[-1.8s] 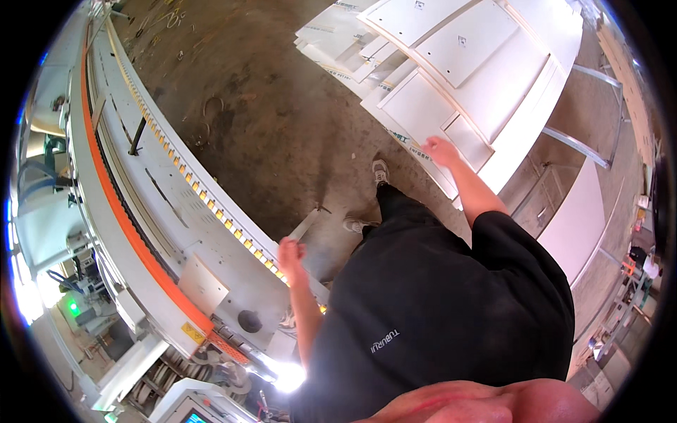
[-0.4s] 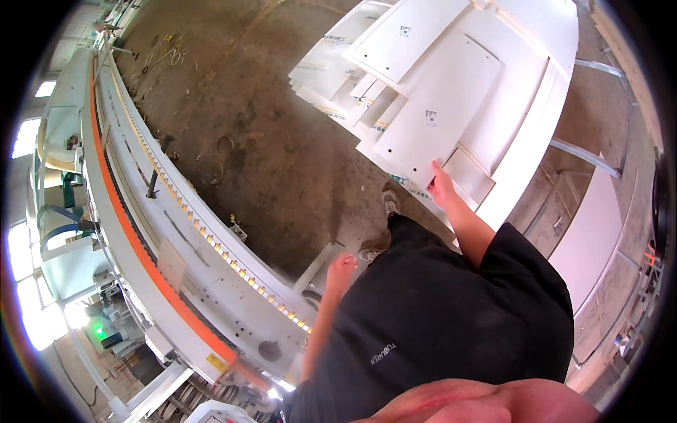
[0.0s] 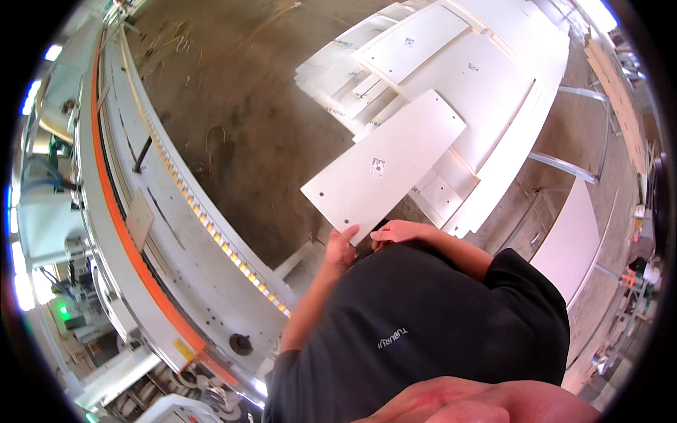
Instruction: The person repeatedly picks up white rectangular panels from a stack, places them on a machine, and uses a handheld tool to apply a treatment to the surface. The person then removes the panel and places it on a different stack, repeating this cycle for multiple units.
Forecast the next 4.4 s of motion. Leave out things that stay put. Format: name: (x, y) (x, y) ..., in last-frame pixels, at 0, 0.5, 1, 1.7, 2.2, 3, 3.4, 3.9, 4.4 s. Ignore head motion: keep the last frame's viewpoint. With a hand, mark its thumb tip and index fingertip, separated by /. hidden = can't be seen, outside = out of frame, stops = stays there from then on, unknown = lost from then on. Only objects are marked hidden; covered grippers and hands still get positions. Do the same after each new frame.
narrow white drilled panel: (383, 167) (314, 259) (281, 312) (259, 356) (246, 347) (111, 144) stops
left hand: (356, 226)/(355, 215) (281, 331)/(276, 307) (277, 362)/(275, 351) (284, 350)/(279, 359) (273, 344)/(269, 352) (256, 300)/(249, 297) (297, 293)/(275, 291) stops
right hand: (374, 237)/(374, 243) (413, 141)/(418, 146) (345, 200)/(351, 204) (326, 301)/(331, 295) (314, 297)/(316, 292) (373, 248)/(381, 232) (365, 310)/(357, 297) (368, 287)/(365, 278) (372, 270)/(371, 261)

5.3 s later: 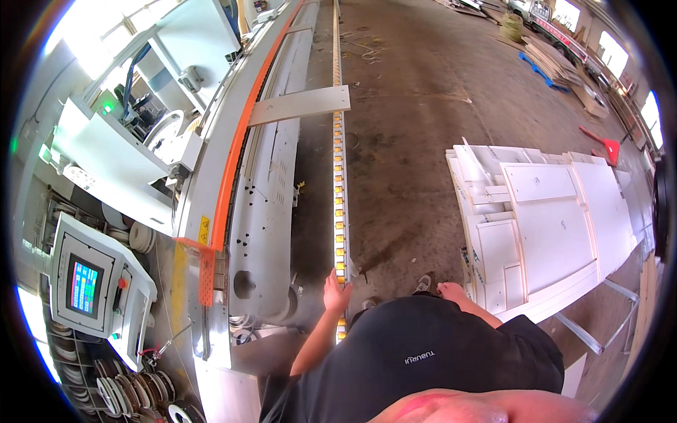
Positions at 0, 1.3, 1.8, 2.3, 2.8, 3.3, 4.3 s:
left hand: (351, 284)/(334, 269) (342, 288)/(323, 277) (342, 290)/(326, 274) (348, 282)/(336, 263) (347, 282)/(337, 262) (350, 282)/(340, 262) (406, 286)/(401, 283)
right hand: (438, 285)/(441, 291) (458, 292)/(449, 282) (472, 283)/(469, 278) (456, 260)/(453, 258) (444, 270)/(442, 269) (445, 280)/(444, 281) (473, 293)/(472, 300)

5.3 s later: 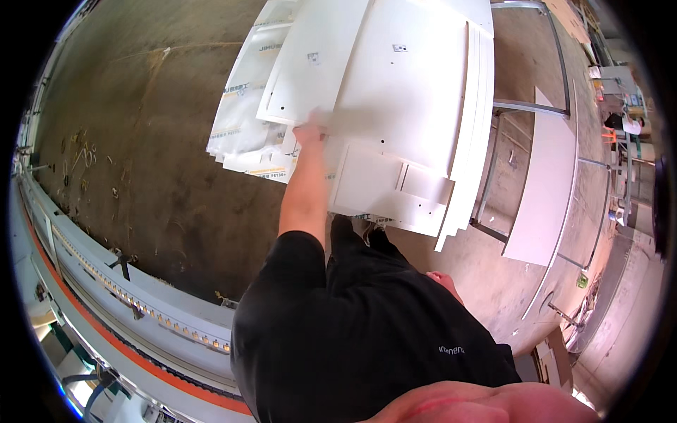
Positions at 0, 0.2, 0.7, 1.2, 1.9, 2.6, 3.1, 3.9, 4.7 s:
narrow white drilled panel: (314, 58) (316, 65) (363, 204) (395, 327) (377, 393) (363, 416) (350, 412) (231, 408) (231, 408)
left hand: (316, 110)/(312, 122) (310, 122)/(308, 128) (334, 245)/(331, 238) (383, 349)/(372, 335) (373, 399)/(365, 389) (364, 387)/(363, 391) (353, 389)/(352, 393) outside outside
right hand: (429, 273)/(427, 277) (430, 269)/(429, 273) (424, 220)/(422, 222) (396, 178)/(386, 183) (381, 272)/(378, 267) (388, 347)/(391, 339) (375, 354)/(371, 347) (395, 283)/(399, 279) (410, 292)/(410, 285)

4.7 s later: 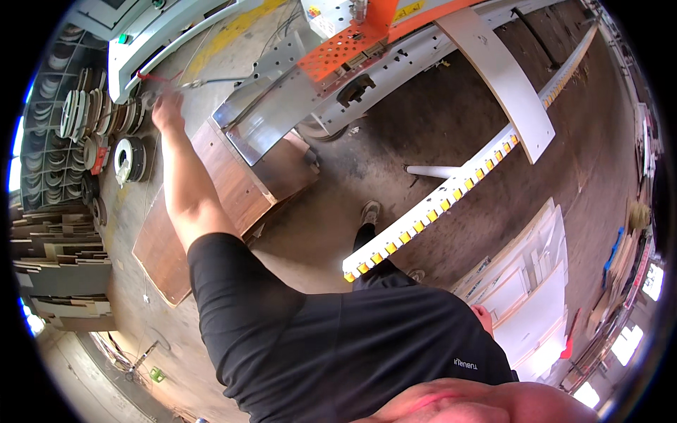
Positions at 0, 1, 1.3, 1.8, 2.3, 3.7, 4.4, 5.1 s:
metal spray gun with hose: (169, 93) (502, 297) (489, 320) (466, 308) (397, 297) hidden hidden hidden
left hand: (160, 92)/(161, 91) (487, 280)/(496, 274) (477, 303)/(486, 298) (444, 300)/(453, 290) (367, 285)/(375, 270) (187, 83)/(182, 84) (404, 347)/(405, 344) (456, 360)/(456, 357)
right hand: (473, 306)/(472, 306) (396, 344)/(394, 340) (350, 338)/(347, 338) (425, 347)/(419, 344) (471, 314)/(456, 314) (407, 318)/(400, 318) (385, 359)/(381, 355) (418, 381)/(413, 379)

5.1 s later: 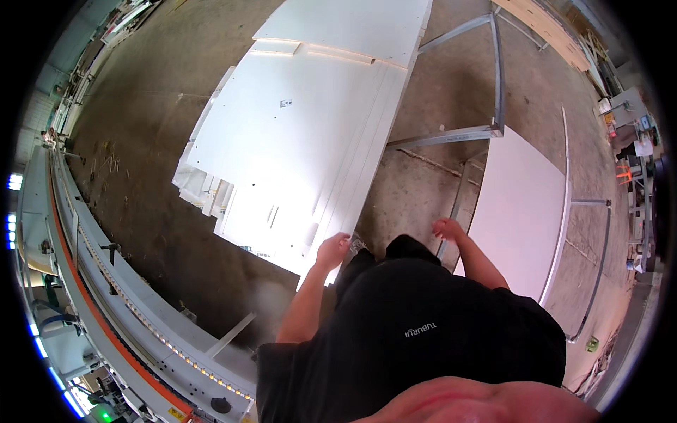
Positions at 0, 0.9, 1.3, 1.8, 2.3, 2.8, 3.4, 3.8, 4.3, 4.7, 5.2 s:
large white square panel: (349, 21) (355, 12) (351, 12) (353, 14) (352, 35) (336, 56) (317, 72) (355, 170) (325, 330) (308, 375) (309, 400)
left hand: (349, 243)/(349, 238) (377, 204)/(372, 204) (371, 184)/(368, 187) (358, 114)/(362, 118) (317, 130)/(325, 133) (273, 201)/(284, 201) (289, 262)/(304, 264) (377, 353)/(387, 347) (403, 404)/(408, 395) outside/(398, 416) outside
right hand: (432, 224)/(432, 230) (400, 66)/(409, 72) (405, 64)/(408, 72) (400, 78)/(402, 88) (377, 107)/(385, 118) (424, 50)/(430, 52) (415, 54)/(417, 65) (433, 56)/(432, 67) (357, 103)/(361, 106) (307, 175)/(317, 164) (345, 242)/(355, 229)

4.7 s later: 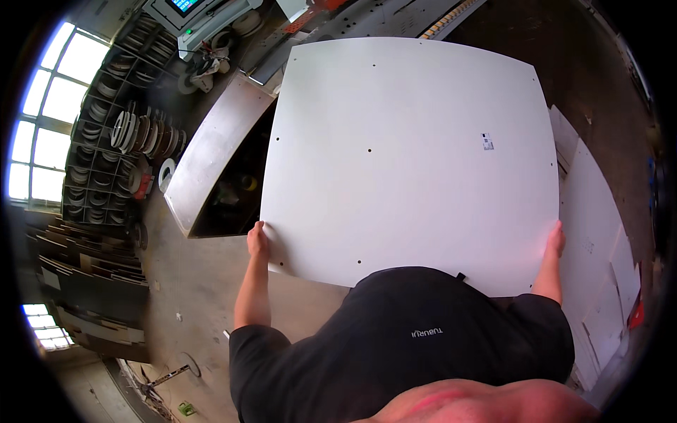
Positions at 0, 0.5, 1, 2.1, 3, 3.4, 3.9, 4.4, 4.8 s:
large white square panel: (409, 153) (363, 141) (320, 136) (335, 102) (376, 70) (402, 66) (431, 33) stops
left hand: (261, 222)/(266, 228) (247, 194)/(239, 185) (247, 175)/(242, 158) (263, 149)/(257, 131) (305, 93)/(299, 80) (316, 70)/(311, 60) (390, 124)/(399, 115) (442, 195)/(442, 197) (467, 202)/(462, 208)
right hand: (560, 221)/(556, 230) (514, 237)/(508, 246) (422, 262)/(415, 259) (443, 224)/(438, 231) (473, 177)/(482, 184) (395, 240)/(406, 247) (357, 269)/(356, 271) (414, 266)/(411, 266) (471, 236)/(465, 241)

